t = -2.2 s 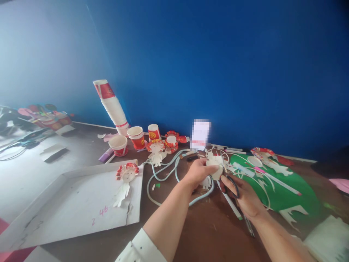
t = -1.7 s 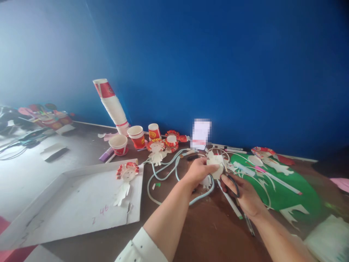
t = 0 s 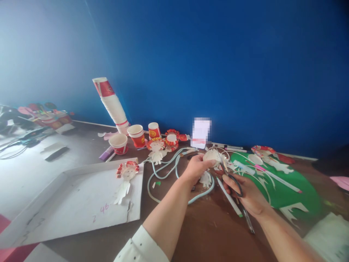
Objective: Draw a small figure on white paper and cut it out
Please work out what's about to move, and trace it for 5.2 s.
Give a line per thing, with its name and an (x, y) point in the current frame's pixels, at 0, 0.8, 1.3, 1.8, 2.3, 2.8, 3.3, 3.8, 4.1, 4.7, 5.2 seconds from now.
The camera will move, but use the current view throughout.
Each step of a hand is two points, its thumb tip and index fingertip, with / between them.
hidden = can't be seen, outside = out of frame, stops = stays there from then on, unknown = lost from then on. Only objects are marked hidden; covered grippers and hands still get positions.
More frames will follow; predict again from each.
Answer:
right hand: (222, 176)/(221, 182) (221, 176)/(221, 183) (221, 177)/(218, 178) (221, 176)/(218, 179) (220, 175)/(221, 185) (221, 175)/(223, 186) (221, 175)/(223, 186) (221, 176)/(220, 181) (221, 177)/(216, 177) stops

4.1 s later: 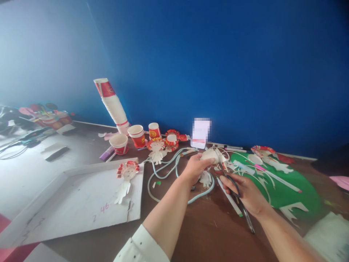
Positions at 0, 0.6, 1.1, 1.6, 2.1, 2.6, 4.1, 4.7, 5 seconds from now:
right hand: (221, 176)/(216, 177) (220, 176)/(216, 175) (219, 177)/(214, 176) (220, 177)/(218, 180) (220, 177)/(218, 182) (220, 177)/(219, 183) (220, 177)/(225, 190) (220, 176)/(223, 186) (220, 176)/(222, 185)

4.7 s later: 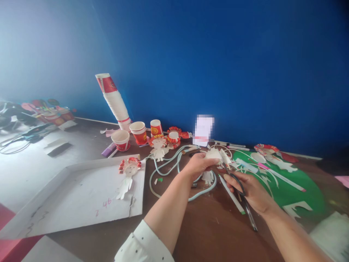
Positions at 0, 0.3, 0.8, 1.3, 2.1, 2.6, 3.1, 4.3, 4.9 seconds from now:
white paper figure cutout: (215, 156) (216, 155) (218, 157) (219, 157) (219, 157) (220, 158) (219, 158) (218, 157) (220, 161)
right hand: (224, 174)/(226, 184) (224, 174)/(225, 183) (224, 174)/(219, 174) (224, 175)/(227, 185) (224, 173)/(227, 185) (225, 172)/(230, 185) stops

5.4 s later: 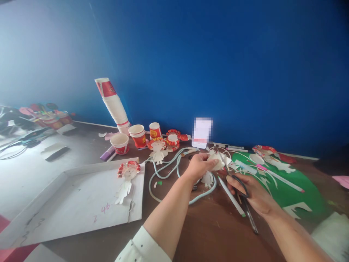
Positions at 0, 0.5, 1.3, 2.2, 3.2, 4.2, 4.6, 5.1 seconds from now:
left hand: (219, 160)/(215, 162) (218, 159)/(215, 162) (220, 159)/(216, 162) (221, 161)/(216, 163) (222, 161)/(220, 163) (225, 163)/(223, 164) stops

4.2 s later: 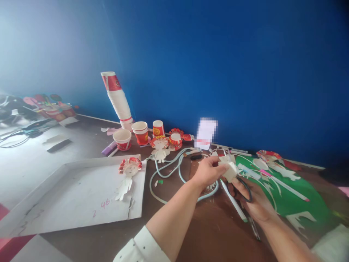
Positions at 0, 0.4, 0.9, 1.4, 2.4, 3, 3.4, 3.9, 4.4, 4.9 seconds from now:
white paper figure cutout: (228, 167) (227, 167) (227, 167) (228, 166) (219, 161) (222, 157) stops
black-handled scissors: (241, 183) (241, 184) (239, 183) (239, 184) (237, 173) (238, 179) stops
left hand: (229, 166)/(227, 167) (229, 166)/(227, 166) (229, 165)/(226, 167) (230, 165)/(224, 170) (225, 162)/(218, 160) (224, 159)/(220, 157) (227, 160)/(221, 157) (228, 162)/(224, 160) (228, 163)/(224, 163) (226, 163)/(222, 163)
right hand: (231, 178)/(232, 190) (231, 177)/(234, 192) (229, 177)/(233, 190) (228, 178)/(232, 190) (230, 173)/(225, 171) (230, 176)/(224, 182) (230, 177)/(222, 176) (231, 177)/(222, 173) (230, 177)/(224, 181) (229, 177)/(221, 173)

